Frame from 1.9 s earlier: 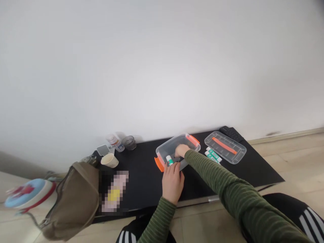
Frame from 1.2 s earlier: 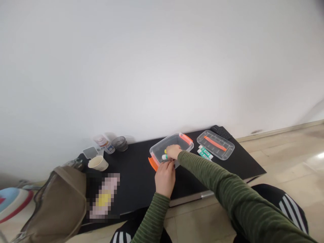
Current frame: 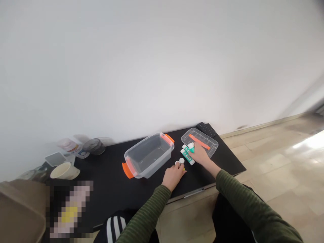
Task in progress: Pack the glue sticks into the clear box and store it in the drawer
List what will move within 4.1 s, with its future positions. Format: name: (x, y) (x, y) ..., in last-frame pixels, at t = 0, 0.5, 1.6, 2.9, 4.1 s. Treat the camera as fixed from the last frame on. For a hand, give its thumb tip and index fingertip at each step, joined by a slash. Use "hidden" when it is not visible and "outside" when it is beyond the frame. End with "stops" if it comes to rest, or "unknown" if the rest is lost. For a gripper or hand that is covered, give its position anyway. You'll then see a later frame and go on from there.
yellow glue stick: (181, 155) (185, 146) hidden (191, 151) (191, 151)
green and white glue stick: (192, 148) (182, 149) (186, 153) stops
green and white glue stick: (187, 157) (187, 157) (187, 157) (187, 157) (181, 162)
green and white glue stick: (187, 150) hidden (181, 154) stops
white glue cap: hidden hidden (172, 165) (171, 166) (179, 177)
left hand: (183, 172)/(181, 169) (181, 171)/(180, 165) (175, 170)/(172, 162) (162, 158)/(165, 175) (180, 174)/(177, 174)
right hand: (191, 152)/(192, 147) (185, 152)/(187, 144) (183, 161)/(181, 152) unknown

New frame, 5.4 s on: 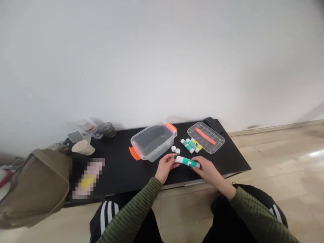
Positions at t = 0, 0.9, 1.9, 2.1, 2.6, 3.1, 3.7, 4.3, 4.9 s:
yellow glue stick: (196, 144) (196, 144) (196, 144) (196, 144) (195, 142) (194, 144) (187, 151) (188, 154) (190, 155)
green and white glue stick: (188, 162) (189, 165) (185, 147) (184, 146) (184, 149) stops
yellow glue cap: (183, 158) (183, 158) (184, 160) (182, 162) (179, 158) (178, 156) (177, 148) (180, 152) (182, 153)
white glue cap: (178, 159) (180, 162) (181, 143) (180, 144) stops
left hand: (177, 157)/(177, 156) (179, 161)/(180, 157) (183, 165)/(185, 159) (182, 165)/(182, 163) (179, 161)/(179, 159) (179, 160)/(180, 157) (176, 147)/(178, 150) (178, 148)/(180, 153) (180, 151)/(182, 153)
right hand: (194, 167)/(191, 162) (193, 171)/(189, 166) (186, 154)/(188, 152) (185, 155)/(187, 153) (198, 143)/(197, 144) (197, 147)/(198, 148) (192, 156)/(189, 151) (192, 157)/(188, 152) (191, 159)/(187, 154)

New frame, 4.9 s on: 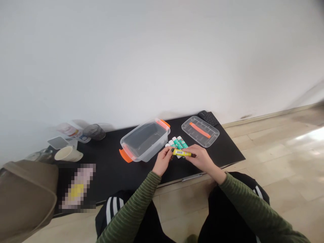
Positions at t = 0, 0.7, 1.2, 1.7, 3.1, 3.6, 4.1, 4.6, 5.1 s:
yellow glue stick: (184, 153) (190, 142) (189, 142) stops
green and white glue stick: (183, 142) (183, 142) (183, 142) (183, 142) (181, 149) (181, 149) (183, 152) (190, 139) (193, 140)
yellow glue cap: (175, 152) (186, 138) (186, 138) (184, 141) stops
white glue cap: (171, 149) (171, 149) (170, 153) (170, 153) (170, 145) (171, 146) (172, 148) (183, 135) (187, 136)
left hand: (174, 149)/(176, 151) (169, 151)/(170, 147) (170, 154)/(170, 151) (171, 155)/(170, 152) (170, 146)/(170, 143) (171, 147)/(171, 144) (171, 148)/(172, 145) (169, 148)/(169, 143) (167, 151)/(171, 143)
right hand: (186, 156)/(181, 151) (192, 145)/(192, 144) (193, 145)/(194, 144) (186, 147)/(187, 147) (189, 152)/(186, 148) (188, 153)/(184, 147) (186, 156)/(183, 151) (195, 143)/(194, 139) (197, 143)/(198, 141)

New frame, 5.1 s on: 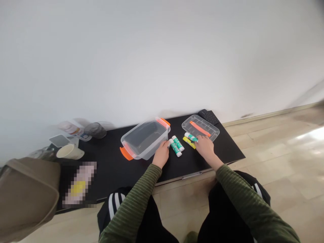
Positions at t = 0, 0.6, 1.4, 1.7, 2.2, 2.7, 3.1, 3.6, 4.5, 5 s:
green and white glue stick: (178, 144) (178, 144) (178, 144) (173, 141) (179, 144) (184, 150) (184, 150) (186, 152) (190, 141) (189, 141)
white glue cap: hidden hidden (169, 150) (169, 148) (168, 145) (173, 146) (174, 146) (175, 148) (185, 136) (186, 137)
left hand: (167, 149)/(171, 141) (169, 151)/(171, 148) (169, 153)/(170, 150) (169, 153)/(170, 150) (171, 148)/(171, 144) (172, 144)/(172, 144) (174, 146)/(174, 144) (175, 147)/(175, 144) (169, 149)/(170, 143) (143, 144)/(142, 137)
right hand: (197, 142)/(197, 140) (195, 144)/(196, 142) (179, 147)/(181, 145) (179, 146)/(180, 145) (185, 150)/(184, 147) (190, 156)/(187, 150) (190, 155)/(187, 150) (190, 157)/(186, 152) (193, 146)/(194, 145) (193, 146)/(194, 145)

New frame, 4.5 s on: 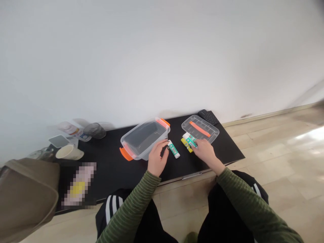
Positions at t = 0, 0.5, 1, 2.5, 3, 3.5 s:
clear plastic box with orange latches: (145, 139) (145, 139) (146, 139) hidden hidden (159, 149)
green and white glue stick: (174, 150) (174, 150) (174, 150) (154, 152) (149, 163) (151, 163)
green and white glue stick: (190, 141) (190, 142) (186, 147) (189, 149) stops
white glue cap: (170, 143) (170, 143) (170, 143) (152, 147) (147, 158) (147, 158)
left hand: (170, 149)/(171, 143) (143, 144)/(143, 138) (133, 147)/(119, 142) unknown
right hand: (193, 146)/(195, 146) (193, 147)/(195, 146) (190, 146)/(190, 145) (160, 154)/(162, 151) (153, 168)/(152, 162) (152, 150)/(151, 149)

